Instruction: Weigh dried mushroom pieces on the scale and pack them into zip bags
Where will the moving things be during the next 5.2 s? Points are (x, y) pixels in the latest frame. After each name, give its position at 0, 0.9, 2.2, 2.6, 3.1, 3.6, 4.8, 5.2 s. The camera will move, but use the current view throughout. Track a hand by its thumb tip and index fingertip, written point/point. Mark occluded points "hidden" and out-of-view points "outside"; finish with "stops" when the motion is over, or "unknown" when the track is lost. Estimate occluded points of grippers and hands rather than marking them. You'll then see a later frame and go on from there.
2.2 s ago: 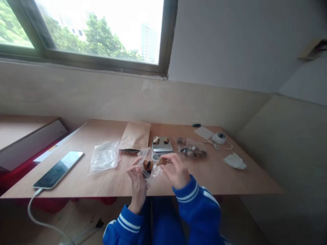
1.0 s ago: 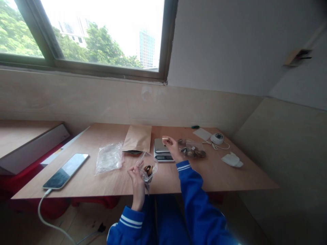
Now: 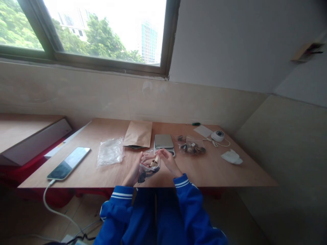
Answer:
left hand: (143, 152)/(150, 154) (146, 153)/(147, 155) (142, 156)/(140, 156) (142, 156)/(141, 157) (143, 158)/(142, 157) (143, 158)/(142, 157) (146, 161)/(146, 161) (147, 161)/(146, 162)
right hand: (159, 152)/(157, 153) (168, 154)/(165, 155) (168, 155)/(166, 157) (168, 155)/(165, 156) (164, 156)/(163, 158) (165, 157)/(164, 158) (163, 159)/(161, 161) (163, 159)/(161, 159)

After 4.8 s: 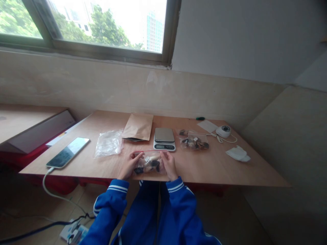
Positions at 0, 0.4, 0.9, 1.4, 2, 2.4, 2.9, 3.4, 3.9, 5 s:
clear zip bag of mushrooms: (149, 163) (149, 163) (149, 163) (149, 163) (148, 163) (146, 164) (144, 164) (146, 165) (146, 166) (192, 154)
right hand: (161, 152)/(160, 154) (162, 152)/(160, 152) (162, 152)/(161, 152) (158, 154)/(158, 153) (159, 154)/(158, 155) (153, 155)/(153, 150) (147, 152)/(147, 154) (150, 153)/(152, 156) (154, 154)/(153, 156) (183, 155)/(188, 147)

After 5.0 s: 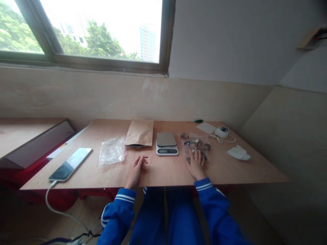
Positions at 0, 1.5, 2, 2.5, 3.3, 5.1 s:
brown kraft paper pouch: (140, 133) (146, 135) (145, 140) (145, 141) (143, 138) (142, 139)
left hand: (144, 157)/(146, 158) (141, 136)/(143, 134) (143, 148)/(145, 145) (143, 148)/(144, 145) (137, 143)/(136, 140) (134, 148)/(134, 151)
right hand: (186, 157)/(190, 149) (143, 152)/(139, 145) unknown

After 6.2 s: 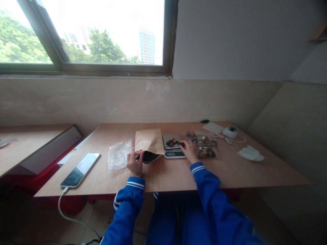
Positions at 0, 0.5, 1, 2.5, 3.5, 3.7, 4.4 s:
right hand: (181, 145)/(180, 143) (149, 165)/(144, 161) (151, 159)/(148, 160) (169, 152)/(164, 153) (148, 156)/(144, 156) (148, 163)/(143, 162) (175, 148)/(172, 144)

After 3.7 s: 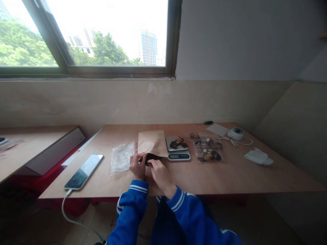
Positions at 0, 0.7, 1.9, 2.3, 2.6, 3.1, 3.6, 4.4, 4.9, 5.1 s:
tan dried mushroom piece: hidden hidden hidden hidden hidden hidden hidden (172, 146) (169, 139) (170, 139)
right hand: (152, 166)/(147, 164) (179, 150)/(175, 146) unknown

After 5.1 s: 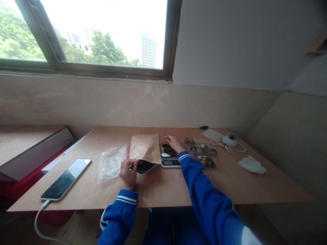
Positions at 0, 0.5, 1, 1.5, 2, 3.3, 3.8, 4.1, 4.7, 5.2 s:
brown kraft paper pouch: (145, 151) (145, 150) (144, 150) (145, 149) (145, 150) (144, 144) stops
empty clear zip bag: hidden hidden hidden hidden hidden (114, 163) (114, 162) (119, 157) (149, 158) (159, 157)
left hand: (136, 161)/(135, 163) (137, 160)/(135, 163) (135, 160)/(134, 164) (136, 160)/(135, 163) (137, 160)/(136, 163) (133, 159)/(134, 156) (125, 162)/(122, 162) (119, 160)/(116, 160) (140, 165)/(139, 164) (153, 158)/(152, 160)
right hand: (166, 140)/(163, 139) (157, 165)/(152, 166) (136, 165)/(133, 164) (140, 173)/(136, 168) (181, 158)/(178, 155) (194, 169)/(188, 169) (194, 169)/(188, 170) (192, 169)/(185, 169) (167, 162)/(166, 159) (177, 152)/(174, 149)

